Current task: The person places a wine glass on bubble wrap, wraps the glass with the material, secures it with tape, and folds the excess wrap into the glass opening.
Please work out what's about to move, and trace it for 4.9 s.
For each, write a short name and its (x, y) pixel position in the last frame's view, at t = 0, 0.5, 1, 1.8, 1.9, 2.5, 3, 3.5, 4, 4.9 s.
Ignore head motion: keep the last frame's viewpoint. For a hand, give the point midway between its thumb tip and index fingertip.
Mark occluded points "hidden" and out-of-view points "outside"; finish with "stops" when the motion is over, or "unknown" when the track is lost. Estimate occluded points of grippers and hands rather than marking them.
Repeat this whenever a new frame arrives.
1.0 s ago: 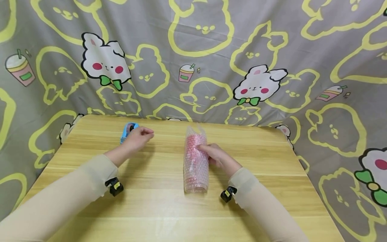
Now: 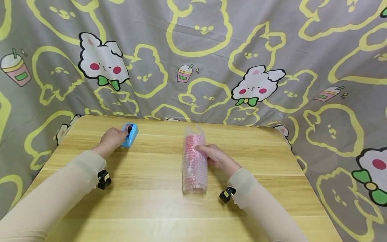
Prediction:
strip of clear tape: hidden hidden hidden (123, 134) (124, 135) (125, 139) (125, 141) (123, 143) (124, 144) (131, 152)
left hand: (123, 135) (120, 133) (122, 137) (123, 135) (123, 135) (124, 138) (123, 142) (122, 144) (122, 145) (133, 152)

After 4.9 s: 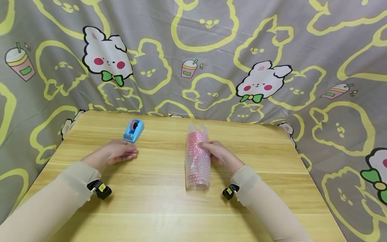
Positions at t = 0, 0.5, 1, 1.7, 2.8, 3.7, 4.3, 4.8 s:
strip of clear tape: (134, 149) (143, 143) (163, 137) (187, 134) (197, 136) hidden hidden hidden
left hand: (137, 148) (144, 147) (164, 139) (189, 136) (198, 139) stops

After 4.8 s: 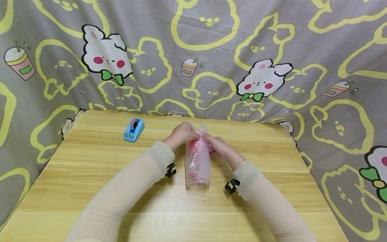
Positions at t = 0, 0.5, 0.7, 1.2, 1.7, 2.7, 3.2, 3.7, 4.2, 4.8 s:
pink wine glass in bubble wrap: (198, 157) (197, 157) (198, 157) (198, 157) (197, 158) (197, 157) (198, 157) (199, 157) (199, 151) (201, 137)
left hand: (196, 138) (196, 138) (195, 138) (194, 138) (192, 140) (191, 140) (191, 139) (191, 139) (192, 133) (194, 121)
right hand: (203, 141) (202, 141) (202, 141) (203, 141) (203, 141) (202, 141) (204, 141) (204, 140) (206, 133) (209, 122)

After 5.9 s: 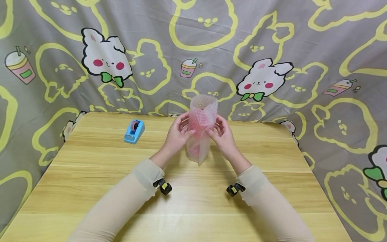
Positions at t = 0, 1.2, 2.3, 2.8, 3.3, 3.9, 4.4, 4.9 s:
pink wine glass in bubble wrap: (201, 131) (199, 131) (199, 133) (199, 134) (199, 136) (198, 139) stops
left hand: (193, 122) (196, 118) (197, 118) (197, 117) (196, 117) (201, 124) stops
right hand: (211, 123) (209, 126) (209, 117) (208, 117) (203, 121) (205, 127) (204, 131) (204, 133)

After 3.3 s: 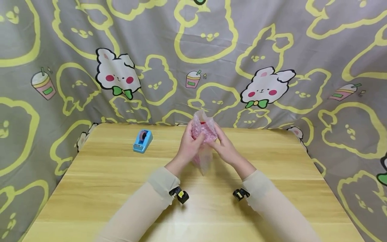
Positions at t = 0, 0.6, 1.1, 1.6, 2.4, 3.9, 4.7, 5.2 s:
left hand: (201, 125) (206, 131) (205, 133) (207, 133) (208, 139) (208, 145) (207, 145) (205, 144)
right hand: (208, 128) (210, 134) (209, 138) (209, 139) (211, 136) (215, 143) stops

